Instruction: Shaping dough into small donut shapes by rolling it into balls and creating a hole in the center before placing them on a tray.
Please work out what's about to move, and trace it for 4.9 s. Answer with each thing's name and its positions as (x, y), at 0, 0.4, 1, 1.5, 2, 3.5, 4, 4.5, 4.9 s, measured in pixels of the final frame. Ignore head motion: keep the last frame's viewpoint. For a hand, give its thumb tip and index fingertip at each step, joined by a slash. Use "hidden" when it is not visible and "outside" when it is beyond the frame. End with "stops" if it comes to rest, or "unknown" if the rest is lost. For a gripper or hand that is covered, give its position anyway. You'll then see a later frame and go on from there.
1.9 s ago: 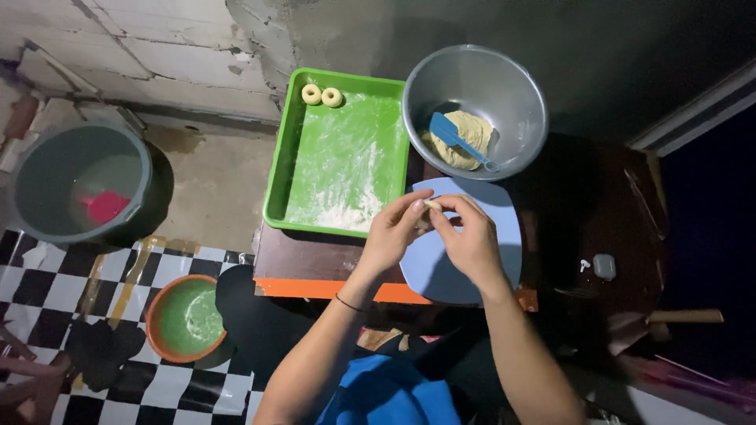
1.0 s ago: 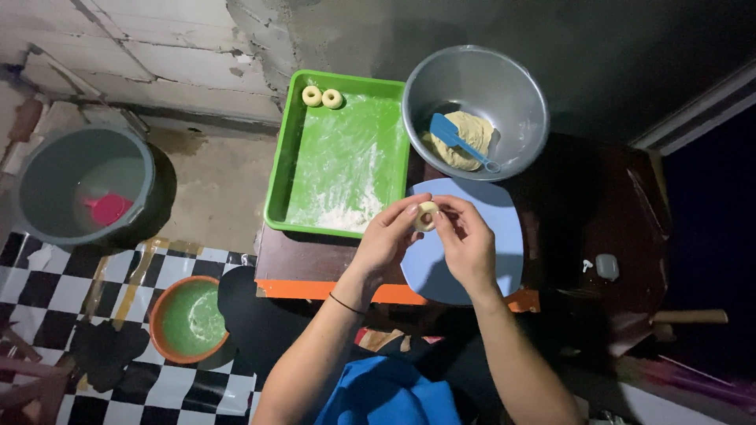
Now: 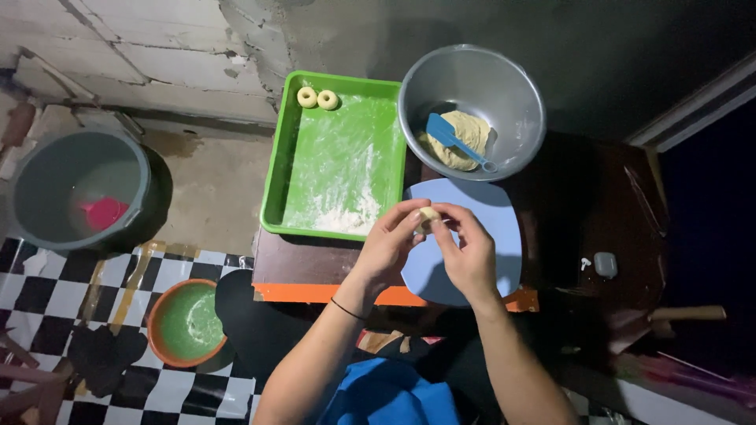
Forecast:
small dough ring: (428, 217) (427, 218) (425, 213) (429, 215) (429, 222) (411, 222) (408, 225) (409, 223) (408, 213)
left hand: (418, 212)/(424, 200) (417, 210)/(425, 200) (414, 208)/(424, 196) (427, 221)/(423, 197) (418, 213)/(433, 208) (416, 218)/(423, 203) (408, 213)/(420, 203) (408, 212)/(422, 203) (390, 197)/(419, 187)
right hand: (436, 220)/(439, 203) (439, 219)/(438, 205) (441, 219)/(441, 201) (440, 219)/(446, 199) (427, 231)/(428, 219) unknown

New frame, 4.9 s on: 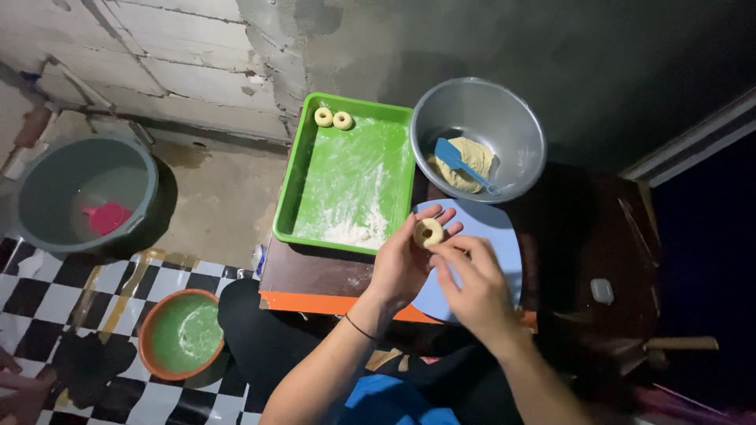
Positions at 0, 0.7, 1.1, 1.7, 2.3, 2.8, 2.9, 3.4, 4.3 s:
small dough ring: (429, 233) (485, 231) (434, 242) (406, 241) (414, 235) (415, 241) stops
left hand: (413, 216)/(440, 209) (411, 248)/(413, 234) (422, 252)/(421, 241) (415, 239)/(413, 241) (408, 225)/(419, 233) (401, 230)/(422, 241) (404, 230)/(421, 242) (400, 232)/(415, 251) (403, 231)/(417, 249)
right hand: (441, 258)/(436, 244) (465, 247)/(468, 239) (443, 243)/(438, 241) (494, 291)/(492, 291) (482, 266)/(481, 241) (426, 240)/(421, 228) stops

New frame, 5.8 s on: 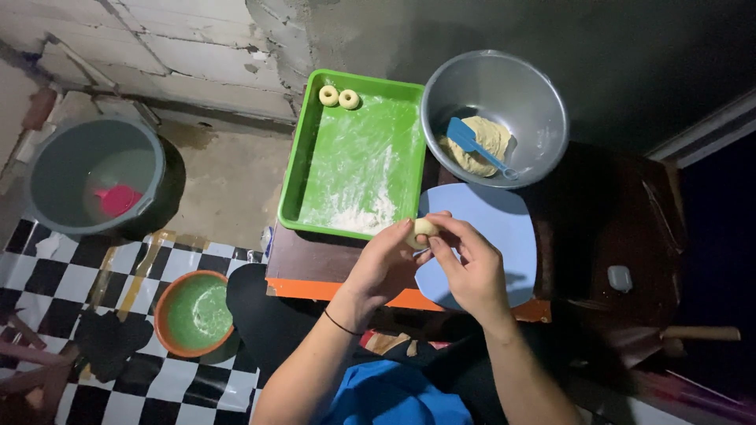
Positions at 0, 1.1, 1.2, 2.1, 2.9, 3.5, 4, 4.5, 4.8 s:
small dough ring: (423, 233) (423, 232) (424, 235) (415, 228) (423, 237) (429, 242) (431, 241) stops
left hand: (412, 217)/(427, 235) (411, 218)/(427, 236) (412, 220)/(429, 239) (401, 211)/(430, 202) (429, 236)/(428, 214) (437, 241)/(439, 222) (444, 245)/(442, 224) stops
right hand: (434, 239)/(432, 219) (437, 235)/(431, 217) (439, 234)/(435, 217) (419, 248)/(417, 231) (446, 236)/(445, 217) unknown

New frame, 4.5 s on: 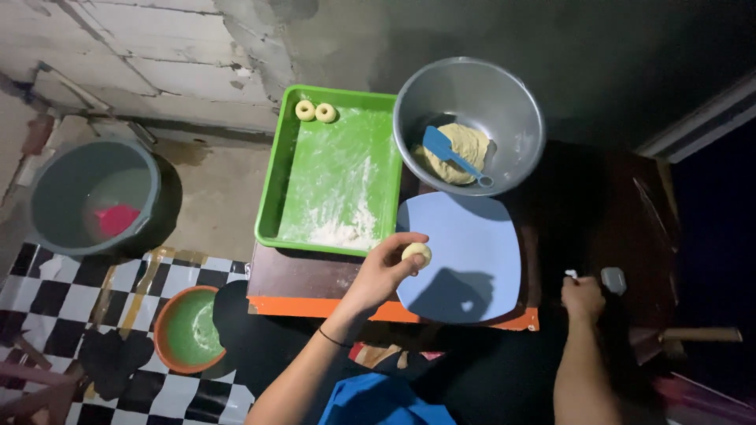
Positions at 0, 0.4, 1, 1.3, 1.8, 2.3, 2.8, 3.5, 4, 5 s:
small dough ring: (416, 255) (413, 254) (428, 238) (417, 239) (403, 240) (448, 238) (451, 240) (487, 235) (437, 245) (445, 248)
left hand: (423, 259)/(423, 239) (420, 259)/(421, 236) (414, 236)/(427, 216) (403, 240)/(414, 219) (385, 219)/(419, 209) (397, 239)/(413, 221) (405, 249)/(414, 243) (399, 244)/(406, 234) (416, 254)/(419, 243) (422, 263)/(424, 249)
right hand: (569, 282)/(570, 284) (586, 286)/(576, 293) (455, 249)/(453, 224) (426, 241)/(426, 221) (419, 254)/(413, 236) (441, 262)/(437, 248) (448, 247)/(453, 243) (474, 251)/(476, 246) (444, 253)/(439, 252) (448, 255)/(447, 256)

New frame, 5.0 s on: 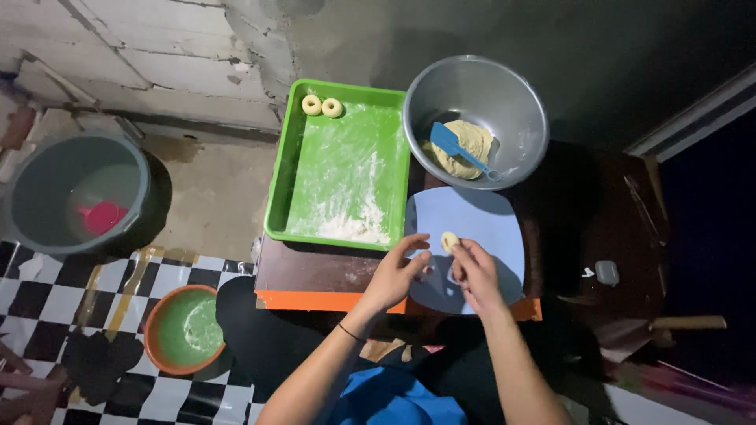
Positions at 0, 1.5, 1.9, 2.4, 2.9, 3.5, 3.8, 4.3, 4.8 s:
small dough ring: (450, 242) (438, 263) (451, 242) (446, 249) (424, 252) (434, 246) (439, 243) (459, 245) (437, 260)
left hand: (432, 255)/(432, 241) (426, 255)/(434, 247) (428, 261)/(433, 256) (440, 245)/(444, 240) (416, 227)/(442, 230) (421, 239)/(438, 236) (429, 242)/(444, 228) (405, 247)/(417, 245) (429, 233)/(454, 232)
right hand: (453, 248)/(451, 249) (454, 262)/(449, 264) (446, 256)/(451, 245) (461, 250)/(448, 249) (433, 260)/(436, 236) (427, 277)/(417, 263) (455, 271)/(440, 250) (450, 263)/(457, 243) (454, 259)/(463, 299)

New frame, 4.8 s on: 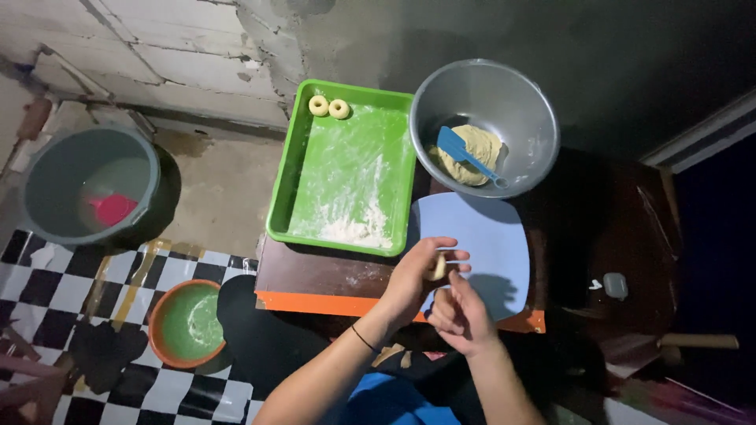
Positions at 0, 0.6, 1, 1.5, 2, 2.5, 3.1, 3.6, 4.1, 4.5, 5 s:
small dough ring: (438, 267) (466, 240) (422, 234) (354, 226) (349, 222) (347, 225) (353, 228) (358, 231) (375, 234) hidden hidden
left hand: (431, 240)/(456, 239) (430, 278)/(433, 268) (392, 237)/(416, 238) (344, 206)/(357, 202) (334, 196)/(346, 208) (333, 199)/(348, 208) (337, 200)/(379, 184) (334, 199)/(385, 179) (340, 199)/(392, 181) (387, 235)/(395, 178) (345, 214)/(392, 198)
right hand: (456, 266)/(463, 308) (451, 257)/(465, 247) (408, 295)/(405, 266) (385, 249)/(374, 223) (372, 249)/(362, 227) (367, 250)/(363, 230) (337, 261)/(349, 201) (352, 301)/(358, 235) (361, 287)/(372, 232) (425, 238)/(412, 201) (361, 292)/(360, 243)

